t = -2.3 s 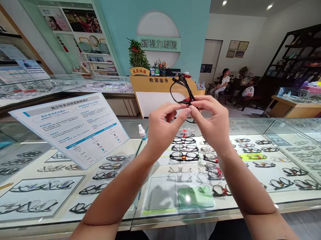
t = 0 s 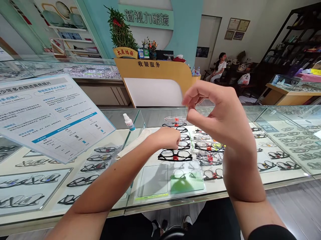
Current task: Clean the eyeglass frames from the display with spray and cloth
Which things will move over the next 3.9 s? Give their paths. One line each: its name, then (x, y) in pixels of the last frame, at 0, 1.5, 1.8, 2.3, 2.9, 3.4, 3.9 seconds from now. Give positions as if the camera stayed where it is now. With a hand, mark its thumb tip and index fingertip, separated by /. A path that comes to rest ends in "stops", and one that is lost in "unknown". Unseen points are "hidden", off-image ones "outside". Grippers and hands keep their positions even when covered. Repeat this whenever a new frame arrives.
dark eyeglasses with orange tag: (181, 145) (167, 93) (166, 93) (168, 92) (167, 91) (152, 90) (154, 95)
left hand: (175, 148)/(175, 149) (174, 95)/(168, 102) (174, 95)/(167, 103) (177, 97)/(166, 103) (172, 96)/(165, 101) (153, 95)/(147, 99) (161, 98)/(154, 103)
right hand: (191, 111)/(184, 111) (180, 111)/(192, 109) (181, 107)/(191, 107) (179, 105)/(188, 104) (174, 110)/(185, 106) (202, 86)/(198, 82) (170, 102)/(158, 96)

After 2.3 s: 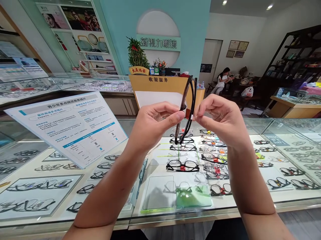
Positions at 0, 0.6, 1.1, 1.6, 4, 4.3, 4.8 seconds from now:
dark eyeglasses with orange tag: (186, 109) (184, 108) (171, 106) (172, 110) (185, 106) (186, 105) (189, 102)
small white spray bottle: (147, 133) (147, 133) (147, 133) hidden (142, 135) (146, 129) (154, 99)
left hand: (192, 113)/(181, 117) (187, 111)/(180, 114) (170, 110)/(164, 113) (177, 112)/(169, 116) (149, 138)/(144, 131) (150, 132)/(145, 125) (157, 99)/(147, 94)
right hand: (193, 119)/(200, 118) (188, 122)/(197, 119) (210, 102)/(207, 100) (184, 115)/(174, 111) (178, 120)/(178, 111) (180, 119)/(178, 111) (183, 113)/(177, 107)

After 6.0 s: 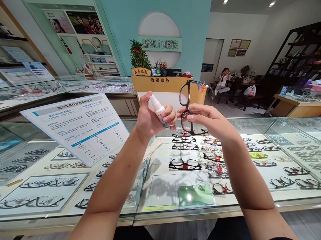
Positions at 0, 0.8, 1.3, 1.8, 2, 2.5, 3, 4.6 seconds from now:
dark eyeglasses with orange tag: (187, 107) (180, 114) (187, 106) stops
small white spray bottle: (160, 111) (165, 114) (170, 115) (163, 110) (157, 109) (156, 125) (156, 127) hidden
beige cleaning cloth: (153, 147) (153, 147) (153, 147) (153, 147) (153, 147) (153, 147) (153, 147) (159, 139)
left hand: (147, 82)/(159, 115) (168, 98)/(169, 117) (176, 103)/(172, 121) (166, 101)/(167, 111) (160, 112)/(160, 112) (163, 127)/(157, 124) (160, 131)/(155, 124) (161, 133)/(155, 131)
right hand: (184, 117)/(177, 118) (179, 123)/(170, 122) (184, 110)/(175, 108) (186, 107)/(179, 106) (186, 107)/(178, 106) (185, 108)/(177, 108) stops

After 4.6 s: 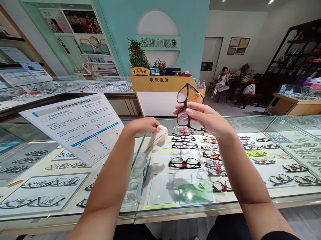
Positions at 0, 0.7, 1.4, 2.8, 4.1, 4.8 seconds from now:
dark eyeglasses with orange tag: (185, 105) (188, 99) (185, 102) (187, 100) (189, 96) (202, 88)
beige cleaning cloth: (157, 138) (160, 120) (168, 123) (168, 122) (175, 120) (196, 117)
left hand: (160, 133)/(154, 131) (173, 100)/(176, 109) (176, 101)/(185, 105) (186, 116)/(182, 118) (198, 117)/(188, 107) (207, 111)/(198, 99)
right hand: (184, 110)/(175, 109) (186, 106)/(178, 102) (183, 112)/(172, 104) (184, 110)/(173, 102) (193, 94)/(175, 101) (207, 83)/(185, 92)

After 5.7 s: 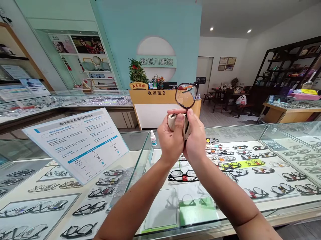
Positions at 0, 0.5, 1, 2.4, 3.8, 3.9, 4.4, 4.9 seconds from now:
dark eyeglasses with orange tag: (186, 110) (189, 106) (174, 121) (174, 118) (174, 119) (174, 119) (173, 121) (174, 122)
beige cleaning cloth: (176, 123) (181, 126) (164, 125) (164, 122) (167, 120) (167, 120) (167, 125) (166, 126)
left hand: (185, 112)/(185, 118) (174, 105)/(182, 113) (149, 93)/(167, 102) (175, 109)/(164, 107) (179, 115)/(170, 118) (179, 114)/(172, 115) (160, 99)/(167, 113) (175, 109)/(169, 116)
right hand: (190, 107)/(173, 114) (191, 102)/(180, 113) (173, 117)/(167, 129) (174, 117)/(168, 128) (174, 118)/(170, 132) (173, 119)/(170, 132) (171, 122)/(166, 135) (171, 122)/(170, 136)

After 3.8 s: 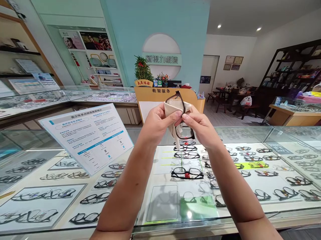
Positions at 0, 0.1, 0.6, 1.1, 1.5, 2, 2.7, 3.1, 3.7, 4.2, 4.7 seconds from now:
dark eyeglasses with orange tag: (182, 116) (182, 116) (180, 118) (181, 118) (182, 118) (177, 118) (179, 119) (178, 118) (195, 118) (197, 125) (181, 97)
beige cleaning cloth: (174, 117) (174, 117) (174, 122) (173, 123) (172, 119) (170, 119) (171, 118) (170, 126) (162, 115) (166, 118) (145, 107)
left hand: (187, 112)/(177, 115) (187, 111)/(178, 112) (169, 95)/(174, 110) (184, 106)/(176, 113) (187, 115)/(179, 109) (174, 97)/(171, 109) (181, 105)/(177, 108) (160, 88)/(173, 105) (184, 129)/(172, 99) (192, 137)/(182, 107) (176, 113)/(158, 89)
right hand: (182, 115)/(177, 129) (181, 115)/(177, 129) (178, 119)/(172, 131) (179, 118)/(176, 133) (182, 113)/(176, 130) (177, 118)/(173, 131) (178, 117)/(172, 135) (179, 114)/(169, 131) (196, 110)/(191, 131) (202, 110)/(196, 136) (193, 113)/(204, 85)

